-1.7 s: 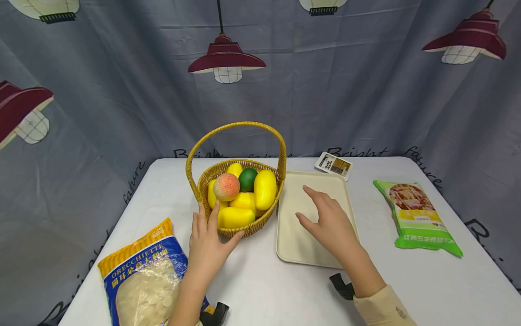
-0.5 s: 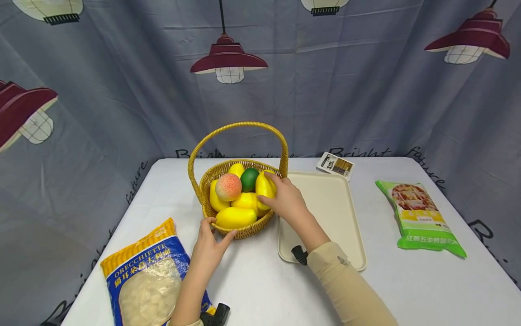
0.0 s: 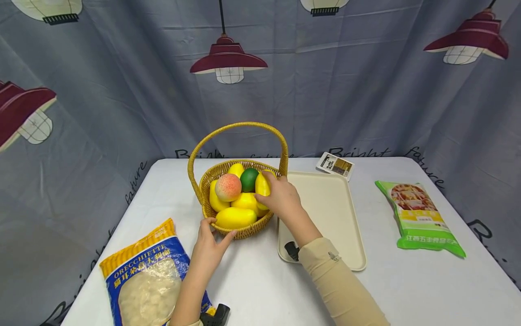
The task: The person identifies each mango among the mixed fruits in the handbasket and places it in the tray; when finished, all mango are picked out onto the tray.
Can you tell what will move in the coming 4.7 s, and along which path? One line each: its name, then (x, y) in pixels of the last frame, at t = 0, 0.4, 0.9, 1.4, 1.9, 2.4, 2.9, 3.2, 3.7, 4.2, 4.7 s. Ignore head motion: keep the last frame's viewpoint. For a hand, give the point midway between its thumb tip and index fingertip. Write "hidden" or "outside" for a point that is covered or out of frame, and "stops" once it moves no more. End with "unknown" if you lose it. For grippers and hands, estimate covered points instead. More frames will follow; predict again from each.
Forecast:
yellow mango: (264, 189) (264, 188) (279, 183) (269, 187) (263, 190) (258, 191) (265, 189) (292, 186) (299, 185) (293, 185) (294, 184)
right hand: (264, 183) (265, 183) (280, 177) (285, 183) (273, 182) (262, 183) (267, 182) (295, 179) (302, 181) (296, 180) (297, 179)

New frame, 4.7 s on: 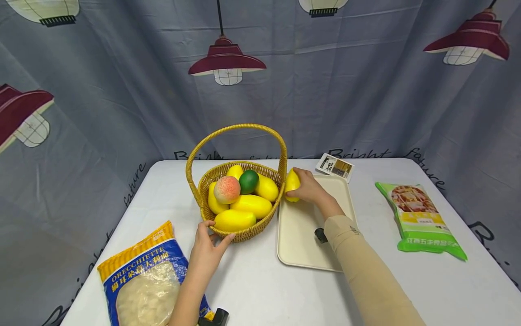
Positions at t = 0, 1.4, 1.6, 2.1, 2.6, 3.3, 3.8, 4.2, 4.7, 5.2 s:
yellow mango: (235, 220) (235, 220) (234, 220) (233, 220) (232, 220) (235, 215) (244, 209) (269, 196) (318, 183) (319, 186)
right hand: (296, 181) (250, 209) (244, 216) (237, 221) (236, 221) (242, 214) (252, 207) (281, 195) (329, 180) (331, 184)

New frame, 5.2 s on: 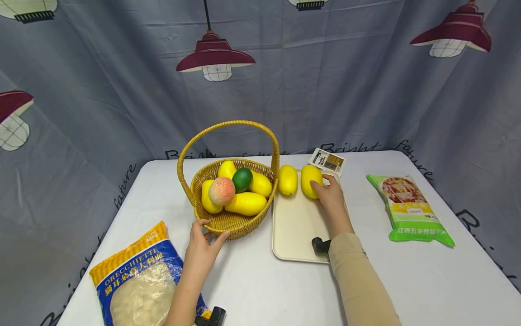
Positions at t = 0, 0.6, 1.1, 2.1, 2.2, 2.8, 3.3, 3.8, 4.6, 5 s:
yellow mango: (246, 203) (246, 203) (246, 203) (246, 203) (246, 203) (241, 203) (239, 206) (240, 206) (243, 197) (245, 192)
right hand: (324, 179) (320, 178) (324, 173) (253, 195) (251, 197) (246, 203) (244, 205) (244, 205) (247, 197) (251, 193)

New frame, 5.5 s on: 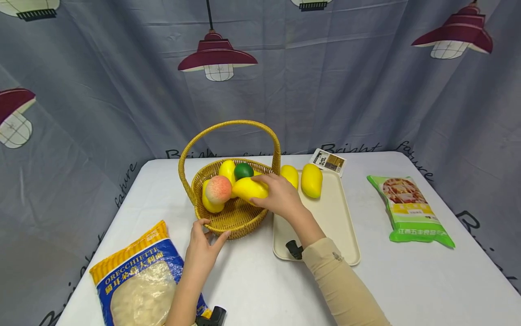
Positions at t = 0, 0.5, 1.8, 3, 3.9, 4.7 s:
yellow mango: (251, 190) (255, 189) (295, 178) (339, 182) (333, 181) (330, 183)
right hand: (256, 189) (260, 186) (301, 175) (349, 176) (343, 177) (339, 178)

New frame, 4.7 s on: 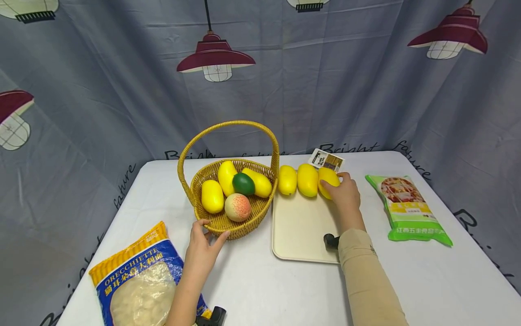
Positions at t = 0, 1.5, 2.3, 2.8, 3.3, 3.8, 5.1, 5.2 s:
yellow mango: (259, 183) (259, 183) (256, 181) (254, 180) (253, 180) stops
right hand: (338, 178) (291, 171) (261, 171) (260, 171) (259, 173) (256, 177) stops

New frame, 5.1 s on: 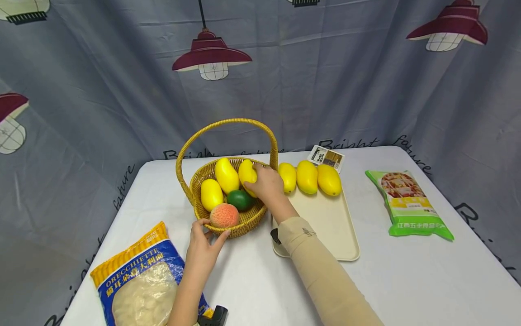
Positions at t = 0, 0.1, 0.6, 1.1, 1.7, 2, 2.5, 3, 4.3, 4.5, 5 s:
yellow mango: (248, 176) (248, 176) (255, 171) (272, 173) (295, 196) (289, 209) (286, 210) stops
right hand: (254, 174) (254, 173) (261, 168) (279, 171) (304, 193) (297, 204) (294, 205) (293, 204) (296, 194) (291, 186) (267, 175)

